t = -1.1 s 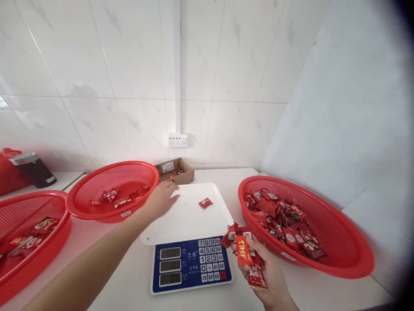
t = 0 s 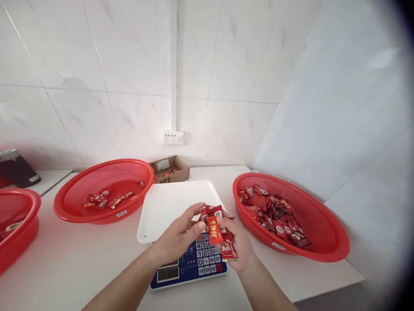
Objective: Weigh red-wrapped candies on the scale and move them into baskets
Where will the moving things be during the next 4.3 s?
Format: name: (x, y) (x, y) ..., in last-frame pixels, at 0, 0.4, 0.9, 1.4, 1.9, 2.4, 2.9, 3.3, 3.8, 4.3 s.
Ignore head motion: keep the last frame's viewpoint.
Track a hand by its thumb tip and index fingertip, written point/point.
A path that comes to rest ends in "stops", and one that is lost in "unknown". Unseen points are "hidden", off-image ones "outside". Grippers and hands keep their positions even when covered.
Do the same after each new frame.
red candy with round white logo: (204, 213) (187, 207) (170, 206) stops
orange-red candy with yellow lettering: (214, 230) (199, 217) (175, 207) stops
red candy with white rectangular label: hidden hidden (196, 197) (191, 196) (178, 224) stops
red candy with cream edges: (228, 249) (217, 235) (212, 216) (211, 213) (210, 215) (202, 222) stops
dark red patterned candy packet: hidden hidden hidden hidden (203, 197) (201, 194) (199, 197) (195, 209) (193, 206) (193, 206)
orange-red candy with yellow lettering: hidden hidden hidden hidden hidden hidden hidden hidden (216, 200) (207, 207)
left hand: (201, 219)/(205, 204) (184, 206)/(188, 197) (157, 206)/(159, 198) (139, 206)/(142, 204) stops
right hand: (215, 216)/(211, 213) (201, 207)/(200, 203) (193, 191)/(193, 191) (190, 193)/(191, 195) (196, 188)/(198, 188) (200, 189)/(202, 188) (200, 194)/(195, 189) (200, 203)/(186, 197) (202, 198)/(204, 187) (202, 206)/(207, 182)

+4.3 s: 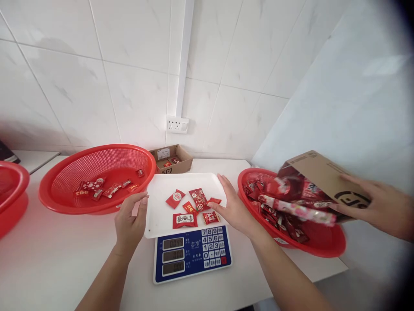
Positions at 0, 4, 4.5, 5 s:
right hand: (212, 201)/(217, 175) (250, 233)/(248, 217) (246, 230)/(243, 215) (231, 222)/(227, 208)

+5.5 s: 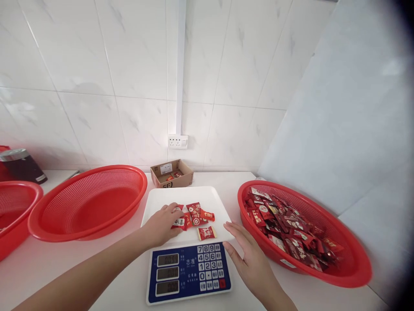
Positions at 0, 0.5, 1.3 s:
red candy with round white logo: (177, 209) (157, 206) (120, 201)
red candy with white rectangular label: (179, 223) (159, 211) (126, 192)
red candy with cream edges: (206, 232) (206, 232) (205, 223)
left hand: (179, 229)/(185, 217) (149, 203)/(159, 199) (187, 224)/(202, 214)
right hand: (226, 241)/(222, 226) (225, 242)/(220, 228) (207, 226)/(198, 216)

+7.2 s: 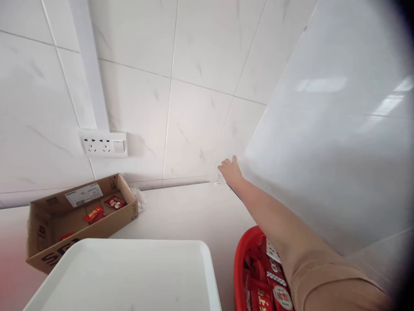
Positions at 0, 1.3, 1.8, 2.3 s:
clear plastic cup: (220, 175) (221, 166) stops
right hand: (223, 176)/(217, 169) (284, 277)/(260, 239) outside outside

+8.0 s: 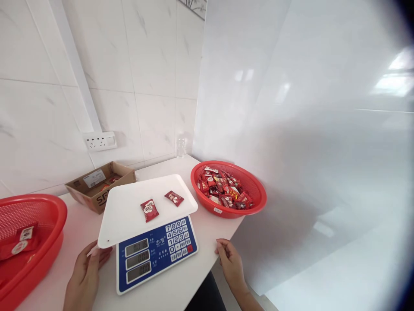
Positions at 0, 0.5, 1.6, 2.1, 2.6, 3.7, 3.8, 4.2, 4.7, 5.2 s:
pink and white candy packet: hidden hidden hidden hidden (222, 186) (145, 192) stops
shiny red candy packet: hidden hidden hidden hidden (216, 171) (147, 195) stops
small red wrapped candy: hidden hidden hidden hidden hidden (174, 180) (176, 179) (180, 183) (169, 194) (167, 194)
right hand: (218, 242)/(216, 243) (218, 243)/(216, 243) (218, 240)/(216, 240) (220, 204)/(213, 193) (218, 174)/(221, 175) (165, 183)/(165, 180) (168, 182)/(167, 179) (171, 184)/(171, 180) (167, 195)/(168, 182) (179, 206)/(177, 196)

